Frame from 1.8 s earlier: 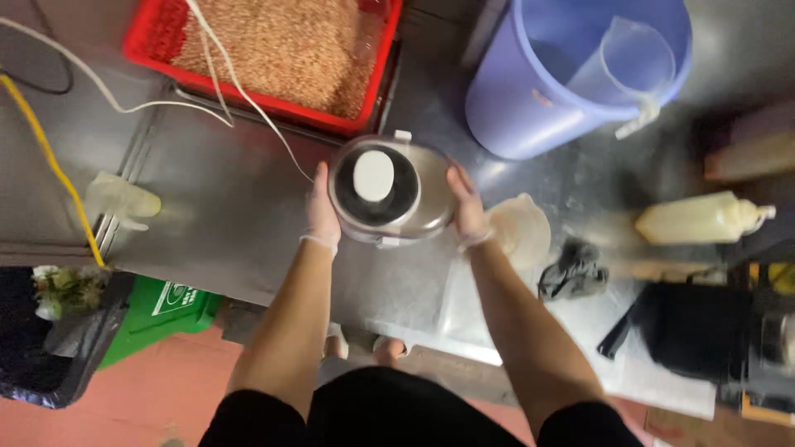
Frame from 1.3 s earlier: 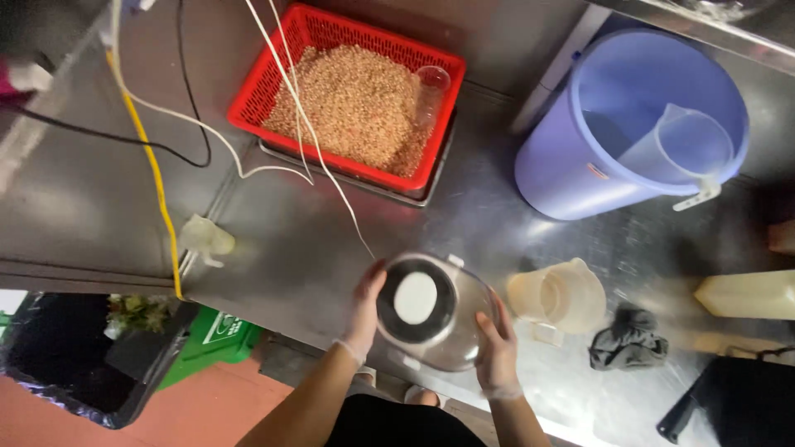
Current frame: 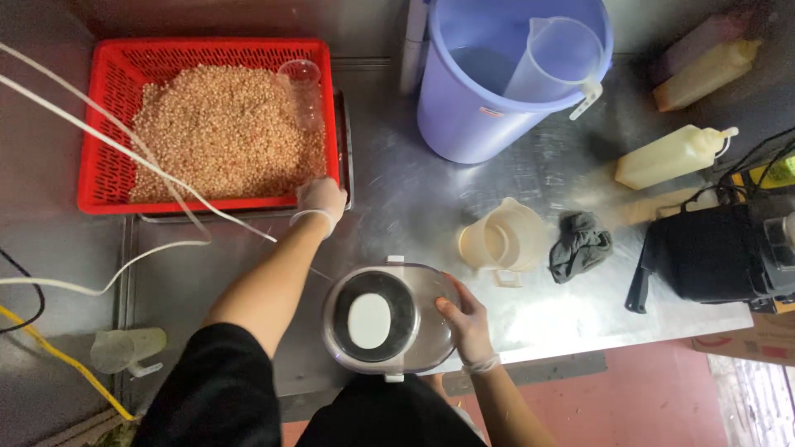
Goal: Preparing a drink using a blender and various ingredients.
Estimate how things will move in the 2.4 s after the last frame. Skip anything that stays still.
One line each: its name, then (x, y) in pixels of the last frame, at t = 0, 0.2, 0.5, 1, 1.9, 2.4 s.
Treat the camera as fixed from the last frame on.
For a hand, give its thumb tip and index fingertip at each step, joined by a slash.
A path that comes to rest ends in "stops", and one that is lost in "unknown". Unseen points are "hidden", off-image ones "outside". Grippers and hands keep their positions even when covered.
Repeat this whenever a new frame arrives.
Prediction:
white electric juicer: (390, 319) (385, 315) (384, 318) (373, 320) stops
red plastic basket of seeds: (211, 127) (231, 134) (273, 165) (252, 175) stops
shallow metal tray: (246, 155) (257, 162) (281, 183) (294, 194) stops
clear plastic cup: (303, 93) (303, 93) (303, 93) (367, 120) (249, 285) (284, 327)
cream juicer pusher with white cap: (369, 320) (369, 320) (369, 320) (369, 320) (489, 310) (523, 267)
left hand: (343, 186)/(331, 189) (361, 204)/(345, 204) (398, 221)/(379, 222) (383, 136)/(353, 138) (308, 294)/(250, 261) (323, 302)/(274, 303)
right hand: (438, 300)/(439, 274) (437, 299)/(438, 272) (432, 300)/(434, 272) (431, 308)/(448, 271) (504, 338)/(488, 303) (513, 289)/(530, 268)

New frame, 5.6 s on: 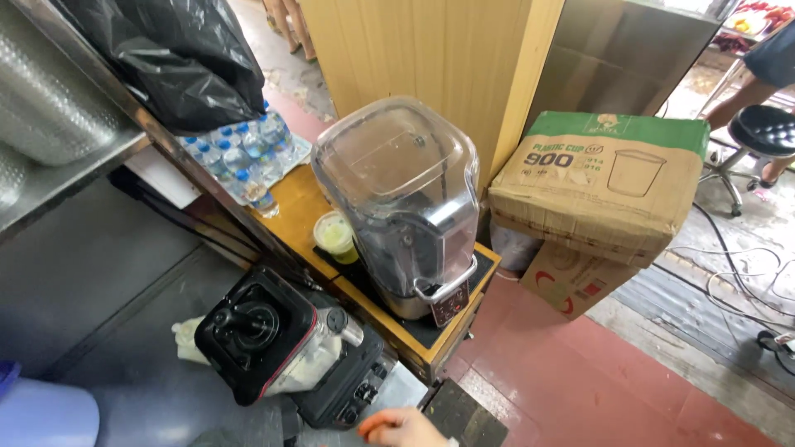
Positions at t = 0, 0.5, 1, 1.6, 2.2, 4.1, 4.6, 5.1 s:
right hand: (374, 438)/(365, 433) outside outside outside outside unknown

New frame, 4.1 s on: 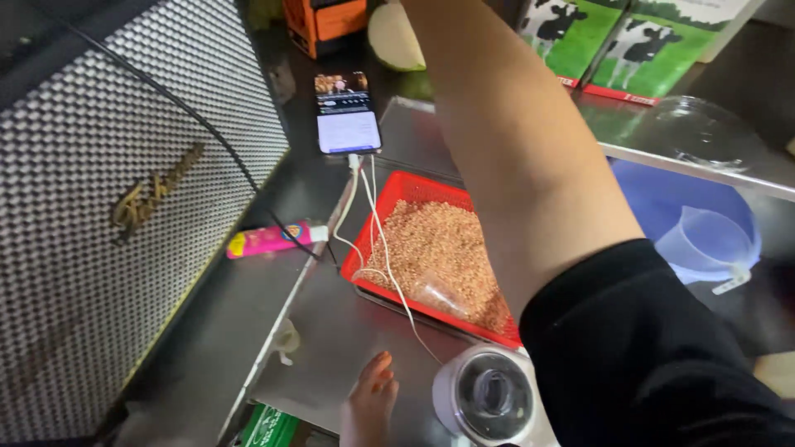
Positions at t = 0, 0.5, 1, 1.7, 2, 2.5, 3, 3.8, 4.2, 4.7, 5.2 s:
left hand: (394, 381)/(388, 358) (388, 393)/(383, 369) (412, 371)/(418, 348) outside outside outside outside outside outside outside outside

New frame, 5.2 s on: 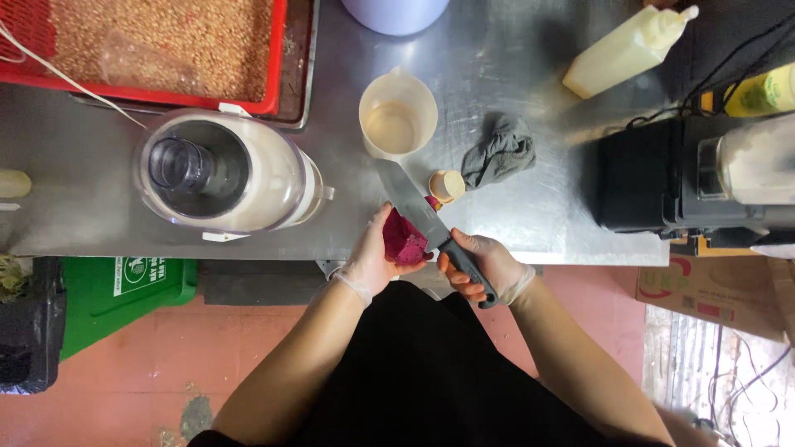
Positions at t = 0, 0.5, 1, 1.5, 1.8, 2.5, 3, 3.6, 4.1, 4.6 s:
cut red dragon fruit: (406, 233) (401, 224) (341, 224) (36, 242) (38, 226) (101, 196) (108, 214) outside hidden hidden
black-handled kitchen knife: (435, 230) (420, 221) (519, 137) (461, 135) stops
left hand: (383, 201)/(408, 210) (399, 225)/(411, 207) (332, 232)/(343, 197) (73, 244)/(46, 214) (73, 232)/(40, 202) (133, 216)/(78, 161) (136, 240)/(83, 180) outside outside (61, 174)/(75, 164)
right hand: (457, 226)/(446, 269) (442, 229)/(440, 263) (509, 169)/(516, 164) (300, 260)/(296, 262) (251, 263)/(248, 265) (167, 251)/(168, 245) (141, 228)/(146, 208) outside unknown

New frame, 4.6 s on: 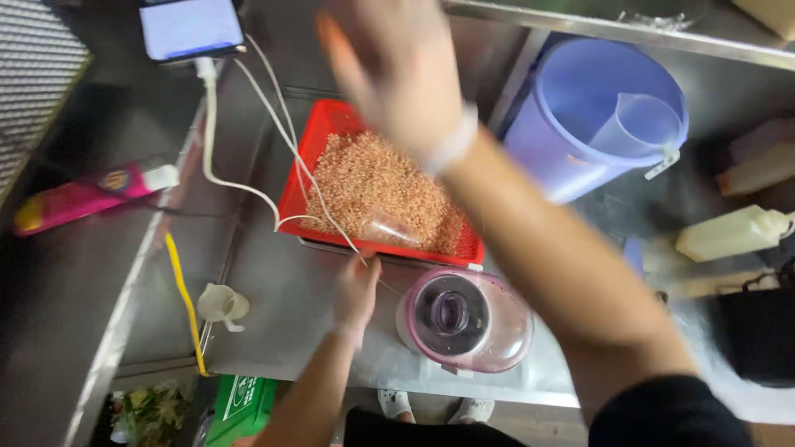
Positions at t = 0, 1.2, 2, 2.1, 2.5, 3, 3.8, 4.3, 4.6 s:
clear plastic cup: (389, 228) (454, 166) (454, 166) (454, 166) (408, 187) (413, 182) (421, 176) stops
left hand: (377, 259)/(376, 250) (369, 176)/(345, 188) (377, 179)/(352, 184) (376, 180)/(355, 181) (394, 171)/(380, 174) (408, 144)/(402, 133) (425, 177)/(416, 125) (438, 155)/(426, 125) (416, 140)/(409, 127)

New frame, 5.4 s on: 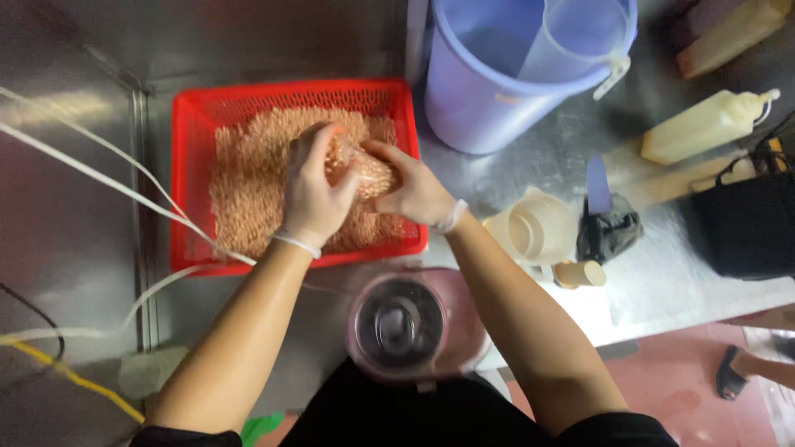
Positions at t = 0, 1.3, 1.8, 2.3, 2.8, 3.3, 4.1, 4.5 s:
clear plastic cup: (360, 169) (448, 317) (445, 313) (441, 315) (439, 320) (414, 330) (398, 321) (376, 314)
left hand: (359, 165)/(343, 127) (424, 321)/(411, 285) (407, 317)/(404, 285) (396, 320)/(399, 286) (387, 324)/(391, 287) (360, 334)/(373, 298) (325, 321)/(343, 287) (323, 316)/(338, 279)
right hand: (372, 208)/(371, 141) (466, 341)/(454, 291) (467, 326)/(455, 289) (469, 320)/(456, 287) (500, 286)/(459, 271) (487, 305)/(446, 282) (512, 300)/(493, 294) (509, 309)/(493, 306)

